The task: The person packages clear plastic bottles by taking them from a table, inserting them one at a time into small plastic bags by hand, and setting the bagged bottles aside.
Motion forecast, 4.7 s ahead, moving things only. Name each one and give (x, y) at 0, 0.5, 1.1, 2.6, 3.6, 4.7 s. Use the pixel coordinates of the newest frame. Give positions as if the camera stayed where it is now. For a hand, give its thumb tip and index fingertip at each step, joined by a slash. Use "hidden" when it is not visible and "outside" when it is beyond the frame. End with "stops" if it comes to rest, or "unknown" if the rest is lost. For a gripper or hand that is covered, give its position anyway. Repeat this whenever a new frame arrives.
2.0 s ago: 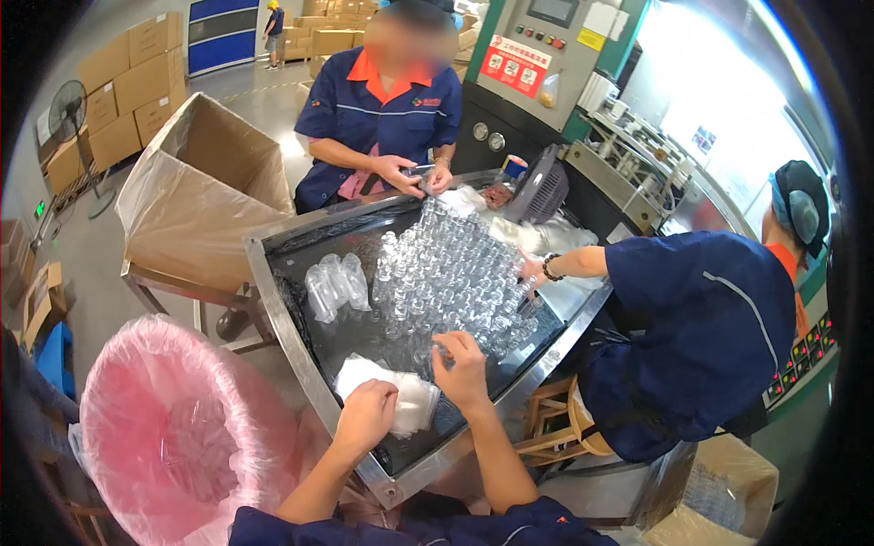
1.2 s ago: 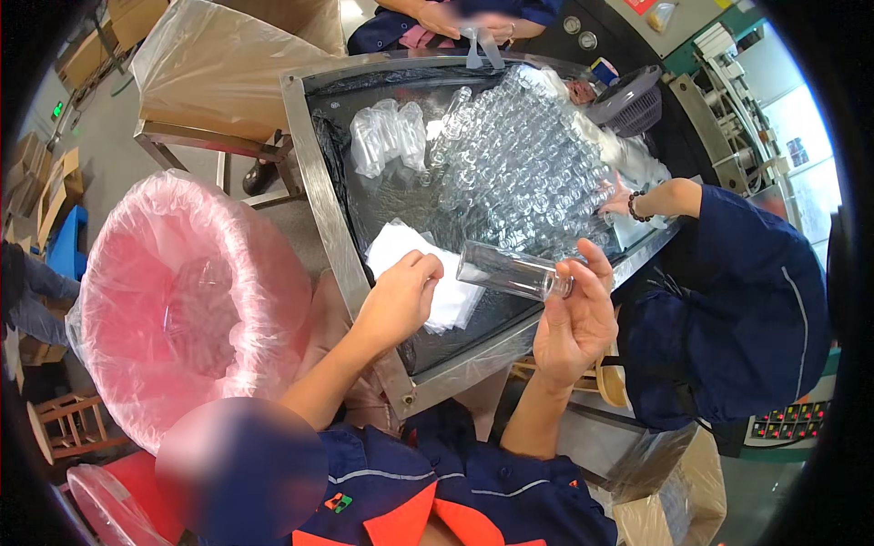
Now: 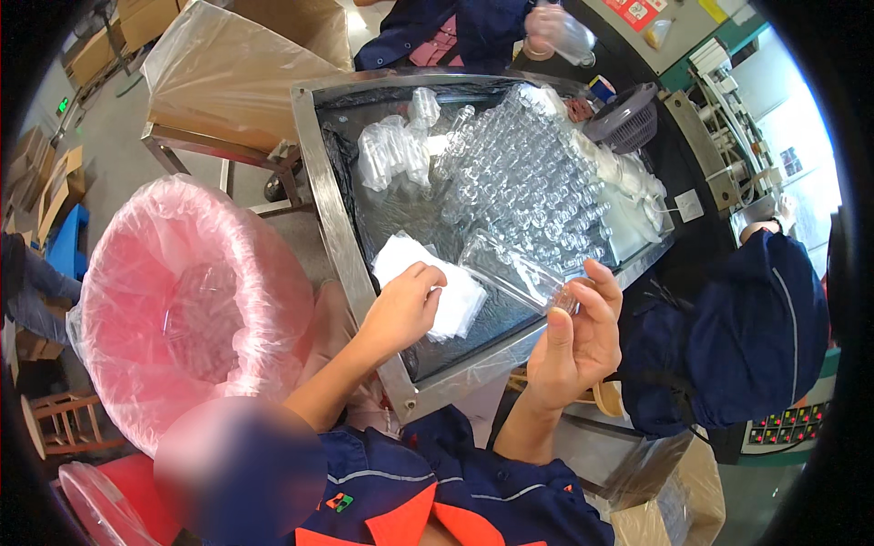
clear plastic bottle: (519, 274) (538, 308) (536, 313) (440, 250) (400, 138) (431, 152)
small plastic bag: hidden hidden (418, 286) (436, 252) (400, 138) (431, 152)
left hand: (438, 291)/(442, 283) (432, 284)/(434, 277) (432, 288)/(428, 284) (451, 268)/(463, 216) (440, 149)/(425, 111) (420, 217)/(410, 193)
right hand: (543, 310)/(573, 286) (581, 315)/(567, 284) (567, 312)/(545, 284) (459, 250)/(467, 232) (459, 208)/(468, 192) (453, 203)/(458, 190)

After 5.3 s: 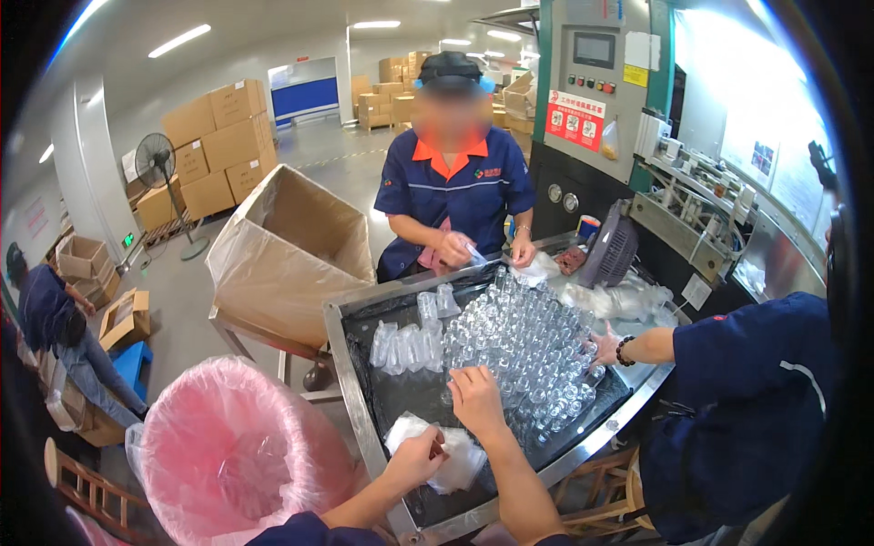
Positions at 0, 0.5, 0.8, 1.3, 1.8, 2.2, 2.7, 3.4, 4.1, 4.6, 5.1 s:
clear plastic bottle: hidden hidden (439, 394) (430, 401) (435, 393) (468, 412) (472, 439) (495, 474) (451, 457) (386, 369) (403, 367)
small plastic bag: hidden hidden hidden hidden hidden hidden (433, 455) (422, 443) (441, 445) (386, 369) (403, 367)
left hand: (444, 452)/(438, 445) (442, 445)/(447, 441) (443, 445)/(443, 440) (443, 444)/(446, 439) (449, 462)/(452, 458) (451, 455)/(448, 448) (449, 458)/(448, 453) (441, 448)/(436, 437) (454, 471)/(462, 444) (395, 360)/(383, 341) (453, 468)/(449, 452)
right hand: (450, 387)/(451, 377) (450, 388)/(450, 381) (450, 387)/(449, 380) (445, 396)/(445, 384) (461, 402)/(462, 390) (502, 432)/(519, 409) (507, 459)/(523, 437) (520, 464)/(508, 454) (472, 464)/(475, 449) (536, 402)/(548, 392) (532, 437)/(537, 427)

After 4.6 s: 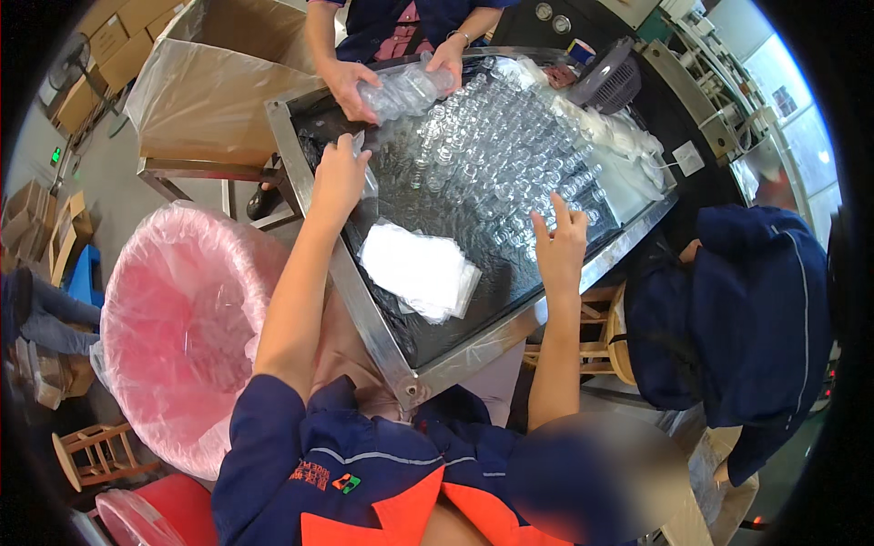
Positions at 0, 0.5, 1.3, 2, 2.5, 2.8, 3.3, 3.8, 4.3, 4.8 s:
clear plastic bottle: (361, 167) (387, 160) stops
small plastic bag: (361, 167) (387, 160) stops
clear plastic bottle: hidden (517, 255) (538, 315) (477, 297) (458, 291) (477, 273) (456, 266) (363, 138) (363, 148) (363, 148)
small plastic bag: hidden hidden (431, 289) (447, 263) (441, 276) (446, 266) (449, 267) (363, 138) (363, 148) (363, 148)
clear plastic bottle: hidden hidden hidden hidden hidden hidden hidden hidden (536, 275) (526, 300)
left hand: (368, 157)/(353, 136) (446, 291)/(441, 270) (439, 289)/(445, 279) (463, 301)/(463, 270) (431, 288)/(440, 268) (446, 292)/(460, 283) (447, 289)/(459, 251) (375, 146)/(361, 118) (455, 276)/(448, 251) (435, 286)/(429, 272)
right hand: (543, 217)/(555, 208) (551, 259)/(557, 247) (560, 308)/(571, 281) (526, 297)/(512, 286) (461, 322)/(466, 310) (483, 300)/(490, 285) (470, 284)/(473, 264) (579, 243)/(590, 228) (561, 289)/(579, 263) (549, 312)/(574, 282)

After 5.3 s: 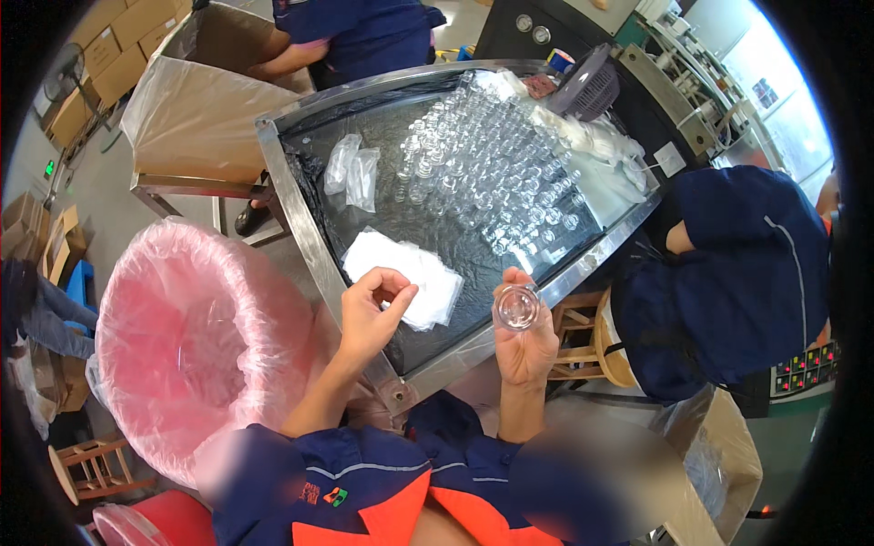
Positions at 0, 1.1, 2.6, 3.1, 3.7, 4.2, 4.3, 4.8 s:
clear plastic bottle: (518, 307) (430, 278) (324, 164) stops
small plastic bag: (399, 293) (426, 281) (324, 164) stops
clear plastic bottle: hidden hidden (501, 317) (539, 327) (478, 301) (452, 287) (441, 241) (392, 174)
small plastic bag: hidden hidden (414, 290) (422, 297) (438, 296) (449, 290) (441, 241) (392, 174)
left hand: (407, 290)/(406, 288) (432, 282)/(447, 238) (415, 304)/(408, 289) (414, 303)/(411, 300) (437, 311)/(443, 276) (440, 288)/(468, 247) (426, 244)/(437, 201) (395, 191)/(391, 168)
right hand: (534, 310)/(519, 276) (453, 289)/(458, 268) (528, 325)/(549, 297) (547, 320)/(528, 289) (512, 315)/(514, 297) (466, 293)/(471, 280) (490, 271)/(494, 260) (556, 251)/(565, 241)

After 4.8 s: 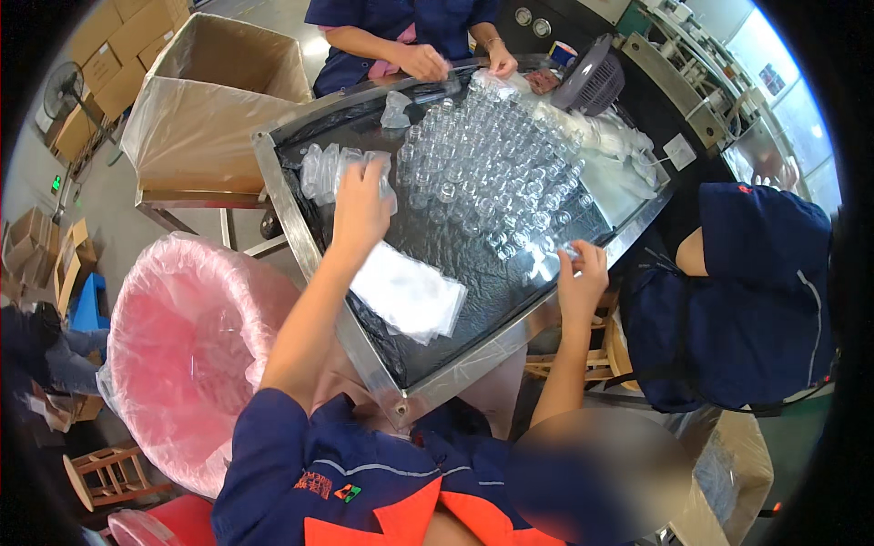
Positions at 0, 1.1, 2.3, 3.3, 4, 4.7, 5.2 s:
clear plastic bottle: (549, 266) (511, 320) (339, 170) hidden hidden hidden hidden
small plastic bag: hidden (402, 302) (339, 170) hidden hidden hidden hidden
clear plastic bottle: hidden hidden hidden (532, 308) (502, 324) (451, 319) (398, 204)
small plastic bag: hidden hidden hidden (411, 295) (426, 298) (439, 301) (398, 204)
left hand: (388, 199)/(382, 176) (413, 304)/(410, 295) (354, 181)/(344, 145) (408, 304)/(407, 290) (425, 309)/(420, 293) (439, 338)/(438, 297) (403, 218)/(399, 182)
right hand: (560, 253)/(569, 243) (543, 328)/(531, 296) (507, 265)/(517, 241) (556, 326)/(583, 297) (539, 327)/(527, 298) (467, 336)/(474, 318) (499, 279)/(500, 271)

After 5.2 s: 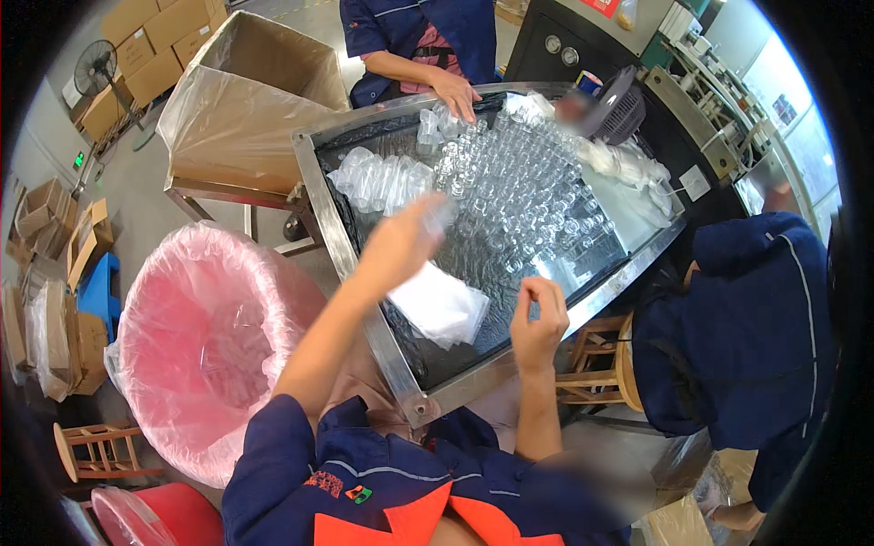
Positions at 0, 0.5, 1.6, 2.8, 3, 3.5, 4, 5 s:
clear plastic bottle: (437, 216) (420, 203) (410, 164) hidden hidden hidden hidden hidden
small plastic bag: (437, 216) (420, 203) (410, 164) hidden hidden hidden hidden hidden
clear plastic bottle: hidden hidden (539, 266) (518, 300) (516, 294) (507, 295) (519, 298) (499, 313)
small plastic bag: hidden hidden hidden hidden hidden (431, 298) (437, 298) (463, 291)
left hand: (439, 230)/(438, 197) (427, 222)/(432, 167) (434, 308)/(439, 296) (445, 293)/(447, 292) (444, 300)/(445, 298) (432, 295)/(432, 289) (433, 295)/(435, 288) (462, 312)/(466, 283)
right hand: (522, 294)/(524, 287) (505, 290)/(505, 284) (543, 271)/(546, 258) (543, 274)/(548, 268) (535, 278)/(536, 279) (547, 298)/(562, 271) (548, 320)/(571, 289) (519, 315)/(510, 301)

